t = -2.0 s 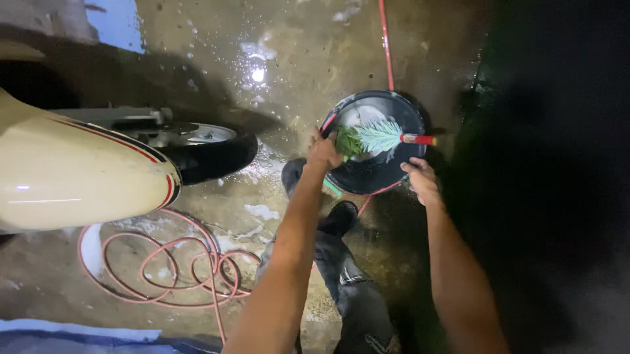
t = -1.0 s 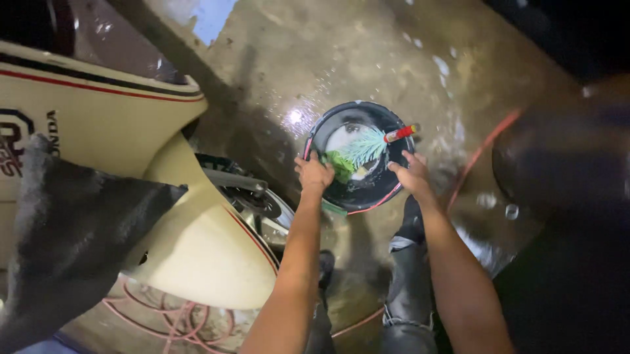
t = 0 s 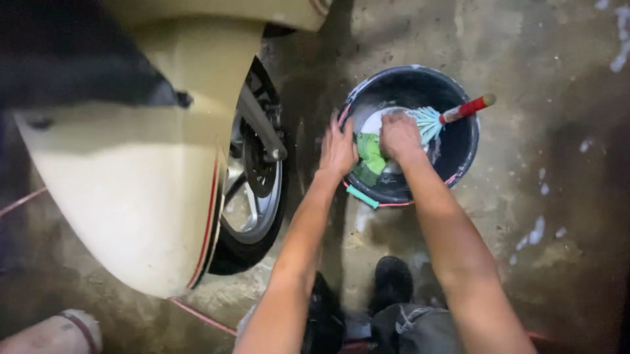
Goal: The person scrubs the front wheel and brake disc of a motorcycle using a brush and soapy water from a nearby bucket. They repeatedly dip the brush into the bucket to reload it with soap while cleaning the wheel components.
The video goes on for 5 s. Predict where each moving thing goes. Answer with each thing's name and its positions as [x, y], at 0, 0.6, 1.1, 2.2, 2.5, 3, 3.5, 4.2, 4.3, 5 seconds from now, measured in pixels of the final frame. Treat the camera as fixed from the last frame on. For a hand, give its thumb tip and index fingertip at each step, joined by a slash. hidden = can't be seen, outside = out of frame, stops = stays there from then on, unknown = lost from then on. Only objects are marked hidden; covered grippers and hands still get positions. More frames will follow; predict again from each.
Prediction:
black plastic bucket: [409, 136] [425, 122] stops
small paintbrush: hidden hidden hidden [395, 81] [398, 80] [410, 114] [357, 131] [286, 144] [277, 148] [280, 145]
left hand: [350, 144]/[350, 121] [339, 120]/[336, 97] [326, 134]/[322, 108] [291, 137]/[287, 115] [287, 145]/[284, 127] [270, 168]/[263, 149] [272, 182]/[260, 155] [254, 171]/[236, 143] [251, 164]/[239, 135] [257, 164]/[238, 131]
right hand: [385, 132]/[386, 123] [385, 96]/[387, 94] [383, 105]/[390, 99] [385, 97]/[395, 85] [388, 92]/[390, 84] [409, 126]/[413, 117] [347, 138]/[346, 130] [280, 153]/[282, 146] [276, 161]/[279, 154] [273, 149]/[274, 145]

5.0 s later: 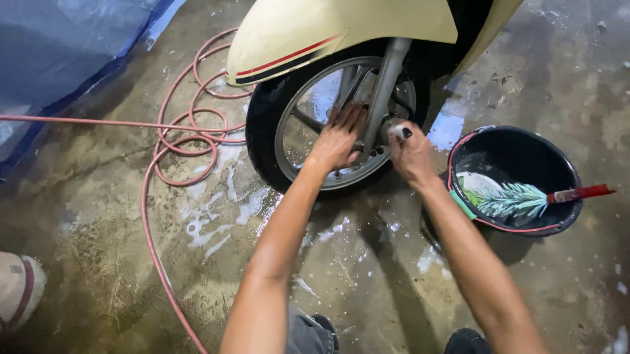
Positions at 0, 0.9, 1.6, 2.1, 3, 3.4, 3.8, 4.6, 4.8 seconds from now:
small paintbrush: [398, 131] [393, 127] [387, 133] [390, 131] [400, 133] [385, 144] [390, 141] [390, 147] [406, 139]
left hand: [354, 155]/[364, 112] [350, 153]/[358, 112] [347, 152]/[356, 112] [349, 149]/[355, 111] [339, 147]/[352, 111] [337, 133]/[352, 108] [335, 142]/[349, 108] [342, 142]/[349, 104] [348, 149]/[349, 105]
right hand: [390, 133]/[391, 130] [386, 133]/[393, 140] [384, 140]/[389, 147] [383, 136]/[391, 142] [389, 135]/[391, 132] [375, 147]/[377, 143] [380, 143]/[380, 131] [383, 145]/[384, 140] [399, 138]/[401, 132]

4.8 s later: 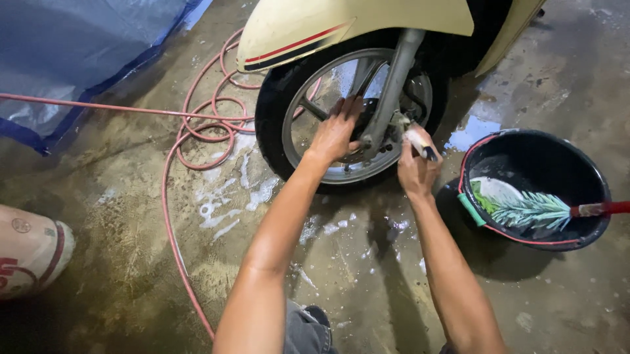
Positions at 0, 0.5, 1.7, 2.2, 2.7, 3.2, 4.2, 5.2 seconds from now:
small paintbrush: [414, 138] [413, 129] [411, 126] [410, 126] [403, 130] [393, 144] [384, 167] [379, 167]
right hand: [407, 137]/[410, 130] [402, 129]/[401, 128] [403, 128]/[404, 135] [402, 129]/[404, 127] [392, 133]/[393, 132] [387, 147]/[390, 142] [375, 167]/[380, 155] [373, 166]/[374, 153]

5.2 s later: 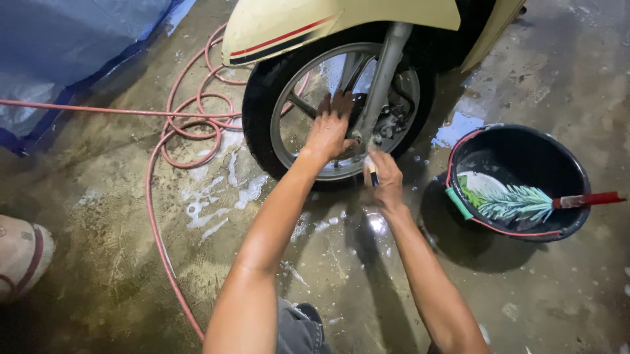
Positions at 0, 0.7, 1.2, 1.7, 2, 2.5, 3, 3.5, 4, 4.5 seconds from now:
small paintbrush: [371, 165] [392, 156] [399, 139] [402, 131] [404, 129] [398, 136] [393, 139] [394, 140] [404, 137] [410, 131]
left hand: [354, 145]/[350, 95] [353, 96]/[348, 51] [353, 93]/[342, 21] [336, 91]/[337, 27] [339, 97]/[337, 41] [336, 128]/[352, 106] [339, 129]/[354, 112] [331, 145]/[345, 131] [326, 144]/[349, 130] [329, 141]/[348, 124]
right hand: [365, 165]/[367, 151] [385, 157]/[389, 139] [392, 143]/[397, 130] [390, 135]/[389, 131] [394, 129]/[395, 120] [384, 137]/[384, 134] [380, 141]/[383, 136] [384, 141]/[386, 135] [395, 135]/[393, 131] [401, 131]/[404, 123]

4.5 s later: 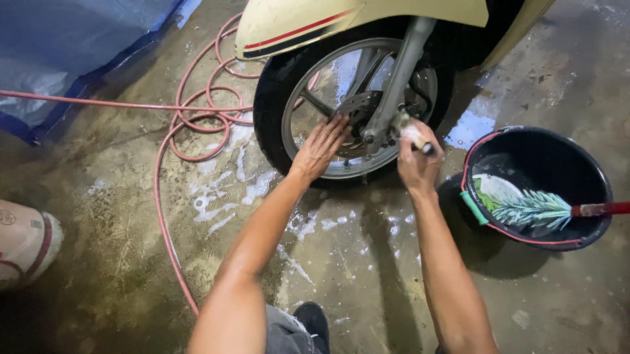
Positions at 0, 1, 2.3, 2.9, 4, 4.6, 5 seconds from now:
small paintbrush: [412, 135] [384, 139] [405, 130] [404, 133] [379, 171] [384, 166] [413, 146]
right hand: [404, 134]/[408, 126] [377, 141]/[380, 124] [395, 141]/[396, 141] [389, 138]/[394, 138] [371, 172]/[375, 157] [373, 166]/[376, 156] [405, 147]/[411, 136]

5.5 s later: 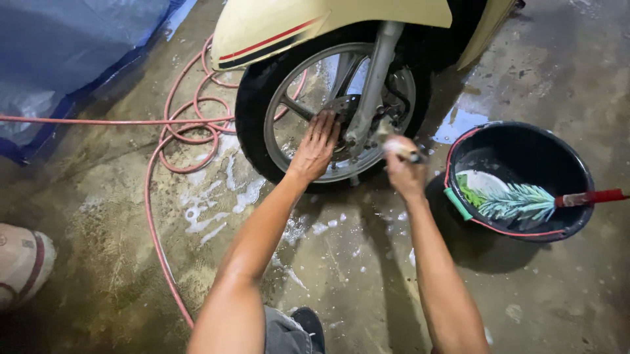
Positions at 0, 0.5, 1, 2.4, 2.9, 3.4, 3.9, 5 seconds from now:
small paintbrush: [396, 146] [420, 139] [408, 155] [392, 134] [398, 129] [408, 116] [398, 124] [385, 151]
right hand: [386, 147]/[388, 140] [417, 137]/[422, 124] [401, 153]/[404, 144] [379, 133]/[384, 129] [388, 127]/[384, 126] [393, 115]/[396, 120] [384, 128]/[389, 120] [377, 153]/[379, 146]

